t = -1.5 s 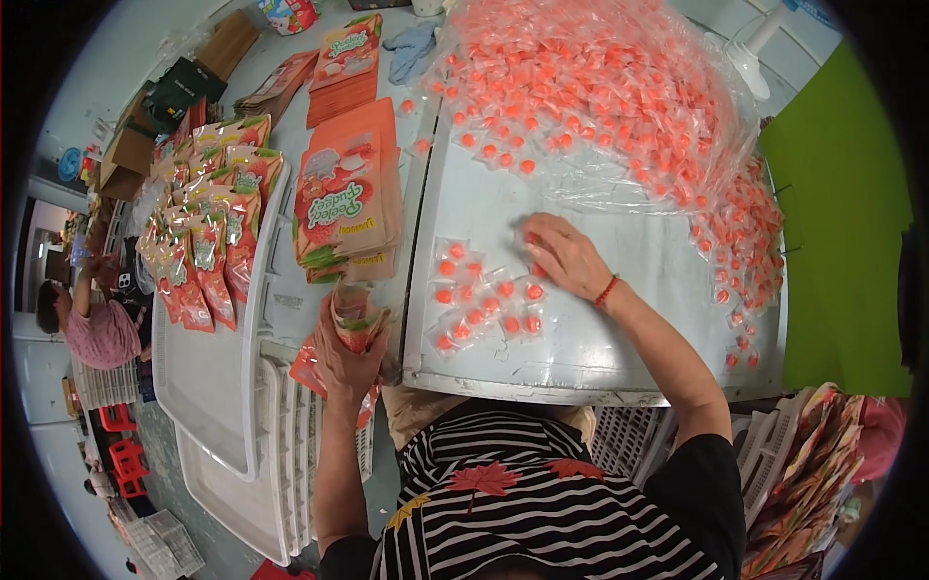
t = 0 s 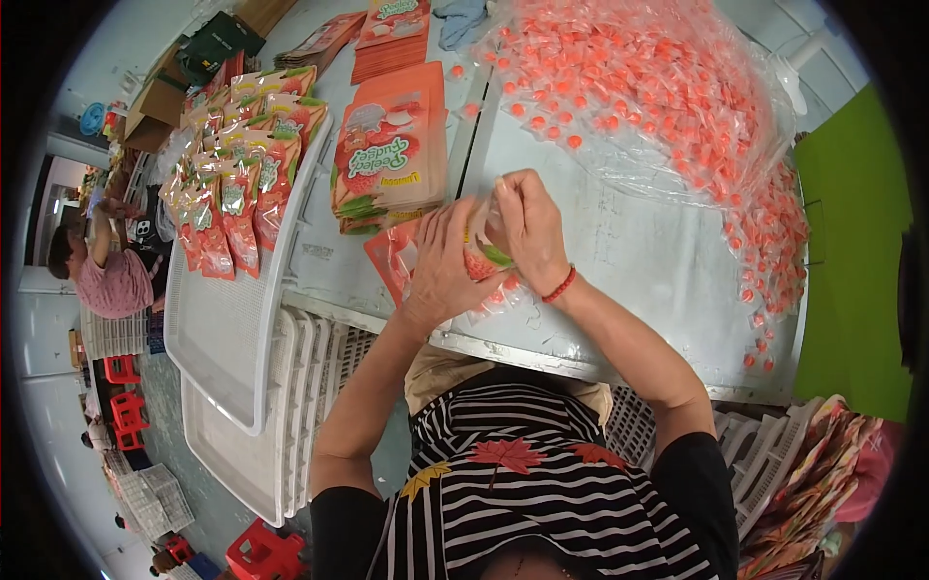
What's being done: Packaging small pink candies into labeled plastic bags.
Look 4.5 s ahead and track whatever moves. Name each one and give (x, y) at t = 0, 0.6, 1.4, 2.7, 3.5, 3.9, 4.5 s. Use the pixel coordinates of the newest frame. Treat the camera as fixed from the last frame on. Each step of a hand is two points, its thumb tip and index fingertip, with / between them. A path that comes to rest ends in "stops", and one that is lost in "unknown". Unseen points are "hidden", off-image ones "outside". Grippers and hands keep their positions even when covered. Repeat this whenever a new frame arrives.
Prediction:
pink printed candy pouch: (450, 249) (453, 249) (413, 260) (447, 251) (448, 251) (449, 252) (386, 240)
handful of wrapped pink candies: hidden hidden (506, 245) (504, 216) (501, 227) (494, 234) hidden
left hand: (506, 275)/(477, 202) (513, 260)/(479, 193) (453, 265)/(413, 206) (497, 271)/(475, 210) (490, 266)/(466, 207) (490, 270)/(467, 210) (431, 249)/(358, 201)
right hand: (501, 186)/(505, 194) (506, 210)/(497, 206) (513, 262)/(516, 244) (514, 187)/(515, 179) (510, 214)/(509, 202) (507, 218)/(504, 206) (554, 190)/(560, 167)

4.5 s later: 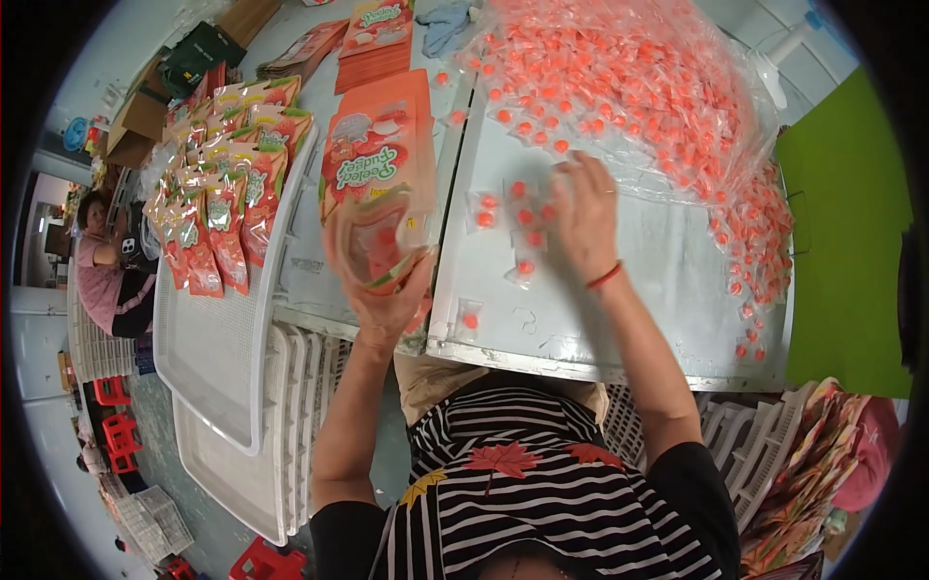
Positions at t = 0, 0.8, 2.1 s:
cluster of wrapped pink candies: (520, 216) (487, 231) (517, 248)
left hand: (426, 257)/(351, 211) (445, 262)/(372, 209) (438, 244)/(351, 196)
right hand: (547, 193)/(552, 171) (493, 216)/(499, 212) (533, 231)/(530, 209)

